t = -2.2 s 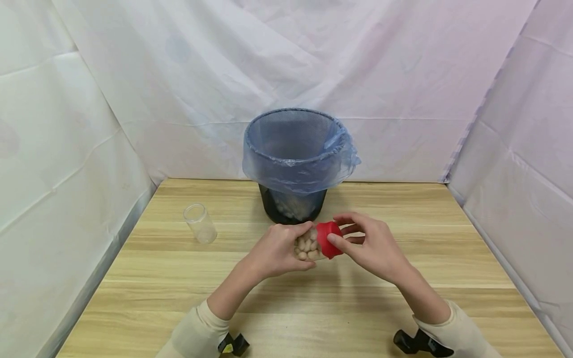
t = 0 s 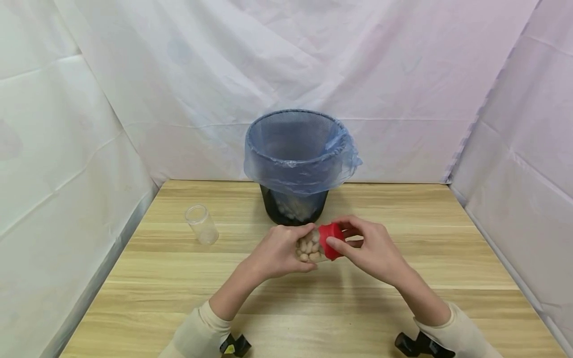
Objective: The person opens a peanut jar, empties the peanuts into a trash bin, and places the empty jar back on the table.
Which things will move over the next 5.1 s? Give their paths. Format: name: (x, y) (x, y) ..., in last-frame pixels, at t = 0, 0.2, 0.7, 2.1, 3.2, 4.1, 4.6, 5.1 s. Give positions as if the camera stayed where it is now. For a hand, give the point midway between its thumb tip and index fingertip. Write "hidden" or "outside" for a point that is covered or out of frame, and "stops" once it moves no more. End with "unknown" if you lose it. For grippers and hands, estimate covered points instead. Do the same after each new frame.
clear plastic jar of peanuts: (310, 246) (310, 246) (309, 246) (309, 245) (310, 240) (309, 235) stops
red screw lid: (332, 241) (332, 240) (332, 240) (332, 241) (342, 233) (371, 212) (377, 211) (383, 218)
left hand: (318, 249) (317, 249) (316, 249) (316, 250) (311, 247) (309, 240) stops
right hand: (330, 235) (328, 238) (331, 233) (331, 235) (339, 232) (368, 212) (373, 210) (380, 215)

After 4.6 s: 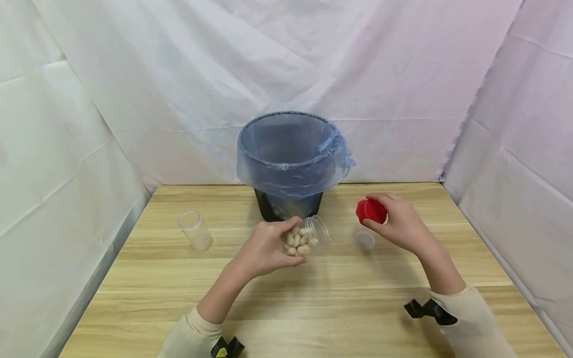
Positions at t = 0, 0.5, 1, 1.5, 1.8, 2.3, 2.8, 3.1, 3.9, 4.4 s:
clear plastic jar of peanuts: (304, 237) (304, 235) (303, 232) (300, 229) (297, 226) (291, 220) (285, 216) (280, 212) (271, 208) (270, 208)
red screw lid: (372, 212) (378, 218) (381, 223) stops
left hand: (304, 242) (303, 240) (302, 238) (301, 235) (299, 231) (295, 226) (290, 222) (284, 220) (276, 215) (276, 214)
right hand: (368, 210) (375, 215) (379, 220) (379, 223) (379, 223) (379, 217) (380, 214) (380, 204) (354, 146) (337, 129)

